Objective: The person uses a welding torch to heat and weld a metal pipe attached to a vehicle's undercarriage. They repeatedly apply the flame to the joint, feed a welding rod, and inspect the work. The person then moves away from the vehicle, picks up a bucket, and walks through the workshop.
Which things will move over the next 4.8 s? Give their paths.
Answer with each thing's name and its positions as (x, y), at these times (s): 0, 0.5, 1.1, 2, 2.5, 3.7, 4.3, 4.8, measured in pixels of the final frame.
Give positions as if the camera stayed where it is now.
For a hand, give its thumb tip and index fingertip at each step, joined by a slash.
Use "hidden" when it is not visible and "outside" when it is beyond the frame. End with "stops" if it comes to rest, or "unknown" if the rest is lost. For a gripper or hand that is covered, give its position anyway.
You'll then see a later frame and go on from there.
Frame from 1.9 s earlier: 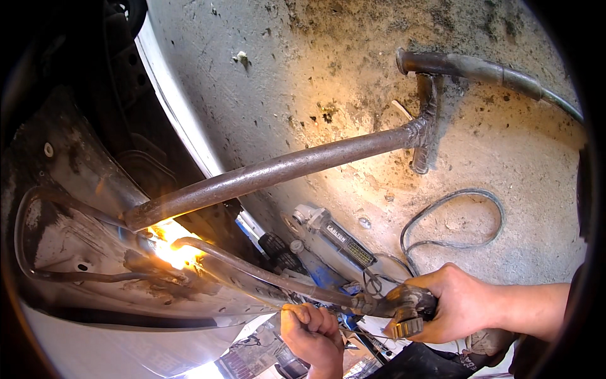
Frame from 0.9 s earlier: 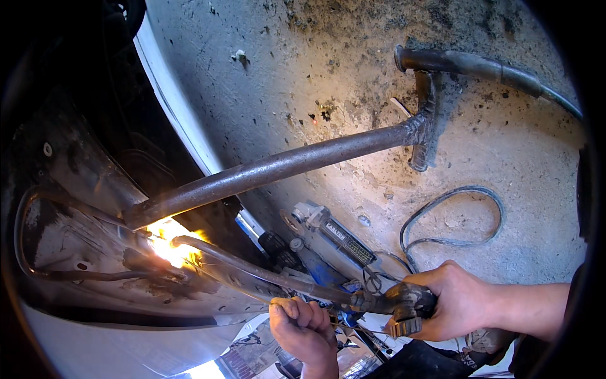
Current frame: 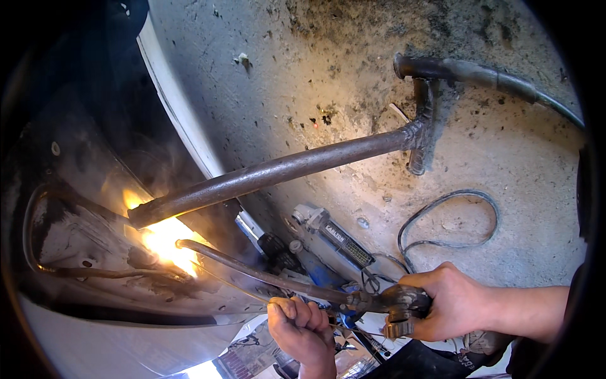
gas welding torch: (320, 293) (319, 293) (319, 293) (320, 290) (388, 246) (393, 225) (397, 223) (431, 199)
thin brass welding rod: (252, 295) (248, 293) (245, 292) (242, 290) (258, 287) (319, 284) (320, 326) (366, 365)
left hand: (267, 306)/(290, 316) (263, 306)/(286, 316) (259, 304)/(281, 314) (254, 301)/(277, 312) (280, 303)/(299, 314) (331, 315)/(342, 311) (321, 357)/(325, 353) (357, 378)/(360, 377)
right hand: (398, 332)/(391, 303) (401, 325)/(385, 301) (400, 325)/(386, 301) (402, 327)/(388, 304) (437, 306)/(434, 292) (443, 292)/(447, 285) (443, 288)/(451, 284) (465, 270)/(462, 261)

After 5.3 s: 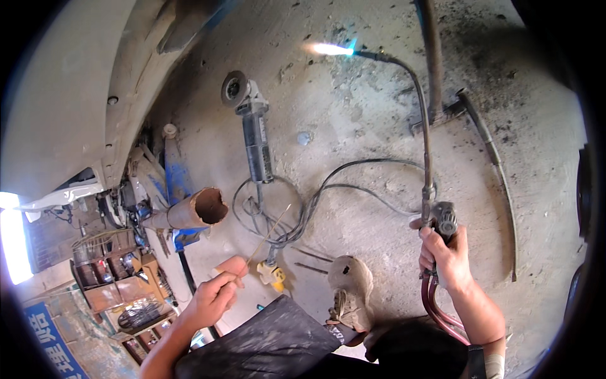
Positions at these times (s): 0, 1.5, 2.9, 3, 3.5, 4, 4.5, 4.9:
gas welding torch: (428, 166) (401, 207) (430, 181) (433, 181) (433, 181) (433, 181) (411, 185) (414, 183)
thin brass welding rod: (252, 256) (260, 187) (193, 292) (193, 290) (194, 291) (201, 286) (211, 279) (212, 276)
left hand: (230, 285)/(237, 288) (248, 226)/(256, 236) (181, 300)/(180, 302) (182, 299)/(180, 301) (182, 298)/(180, 300) (190, 292)/(188, 294) (198, 288)/(199, 286) (192, 282)/(196, 281)
right hand: (423, 231)/(416, 230) (415, 274)/(417, 273) (429, 250)/(424, 244) (431, 249)/(426, 244) unknown

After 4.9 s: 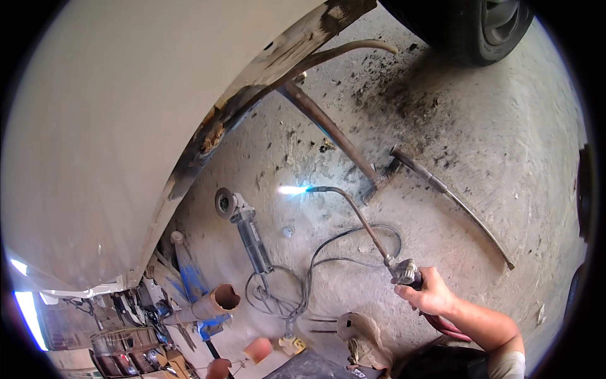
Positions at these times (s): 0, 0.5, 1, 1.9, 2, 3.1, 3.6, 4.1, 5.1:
gas welding torch: (376, 241) (366, 245) (364, 250) (371, 246) (370, 246) (276, 269) (271, 247) (264, 246) (263, 245)
thin brass welding rod: (237, 361) (234, 363) (235, 352) (240, 310) (243, 303) (202, 227) (208, 222) (209, 215) (210, 214)
left hand: (219, 369)/(223, 367) (225, 371)/(228, 369) (223, 371)/(228, 368) (212, 350)/(210, 348) (219, 342)/(219, 343) (220, 268)/(227, 285) (227, 259)/(232, 276) (226, 251)/(235, 269) (225, 248)/(235, 265)
right hand: (396, 292)/(404, 293) (392, 295)/(400, 295) (391, 296)/(399, 295) (394, 295)/(393, 293) (398, 294)/(396, 292) (318, 322)/(324, 313) (308, 304)/(309, 291) (304, 302)/(306, 291) (303, 300)/(305, 292)

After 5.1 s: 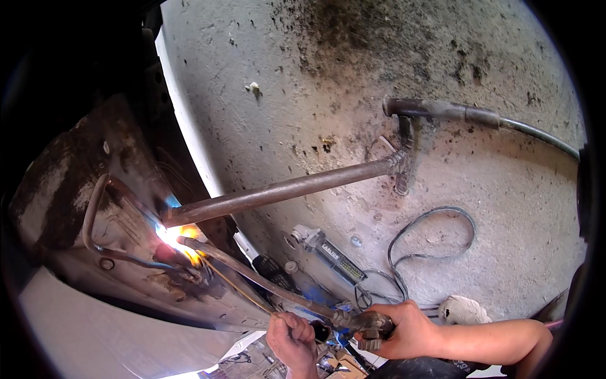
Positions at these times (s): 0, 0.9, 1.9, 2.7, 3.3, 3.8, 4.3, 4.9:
right hand: (358, 339)/(363, 326) (360, 340)/(362, 325) (367, 338)/(356, 317) stops

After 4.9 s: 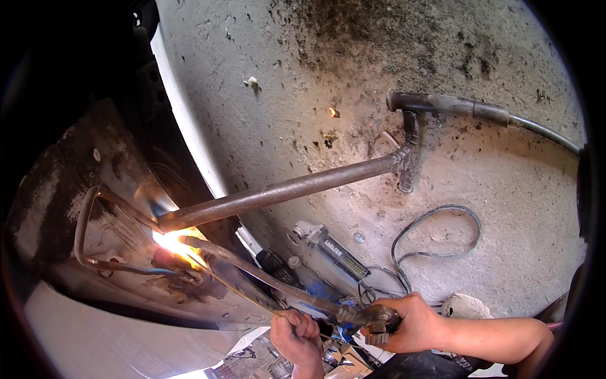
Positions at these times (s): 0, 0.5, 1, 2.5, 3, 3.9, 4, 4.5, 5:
gas welding torch: (309, 299) (310, 299) (309, 301) (343, 292) (368, 285) (311, 304) (312, 305) (310, 303) (395, 275)
thin brass welding rod: (252, 299) (250, 297) (249, 298) (253, 295) (258, 288) (245, 298) (245, 297) (244, 297) (268, 288)
left hand: (278, 317)/(293, 323) (273, 315)/(290, 322) (274, 314)/(289, 321) (278, 314)/(293, 323) (284, 313)/(299, 320) (267, 315)/(283, 322) (265, 313)/(282, 321) (262, 311)/(280, 319) (291, 311)/(306, 319)
right hand: (373, 337)/(363, 316) (373, 336)/(362, 316) (373, 339)/(361, 317) (391, 338)/(387, 317) (403, 340)/(399, 322) (363, 357)/(359, 340) (364, 357)/(359, 341) (364, 354)/(361, 342) (413, 330)/(416, 327)

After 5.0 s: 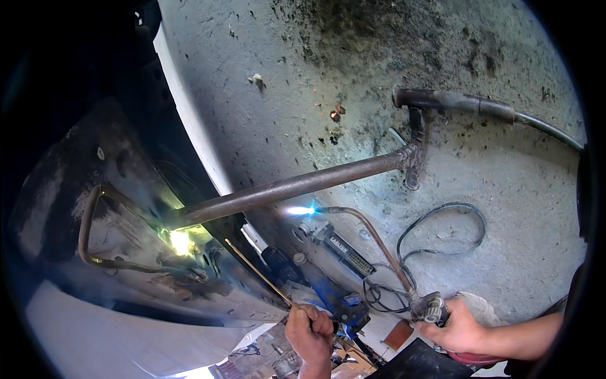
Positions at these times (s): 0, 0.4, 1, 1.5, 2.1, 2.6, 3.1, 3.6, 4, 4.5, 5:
gas welding torch: (400, 273) (396, 261) (404, 258) (398, 259) (399, 256) (426, 264) (415, 284) (415, 287) (418, 284) (434, 262) (442, 243)
thin brass welding rod: (273, 285) (280, 288) (289, 281) (286, 285) (294, 300) (305, 314) (308, 311) (309, 314) (309, 314) (320, 328) (358, 377)
left hand: (296, 308)/(311, 317) (302, 309)/(316, 317) (311, 305)/(324, 314) (308, 309)/(321, 316) (308, 327)/(319, 327) (308, 345)/(316, 341) (308, 337)/(317, 334) (310, 340)/(317, 336) (310, 340)/(318, 337) (317, 353)/(322, 350) outside
right hand: (416, 328)/(420, 325) (420, 321)/(424, 320) (426, 317)/(428, 317) (423, 316)/(426, 316) (426, 312)/(429, 312) (454, 319)/(462, 321) (445, 340)/(446, 333) (446, 341)/(447, 333) (448, 340)/(453, 332) (458, 319)/(462, 315) (464, 303)/(464, 293)

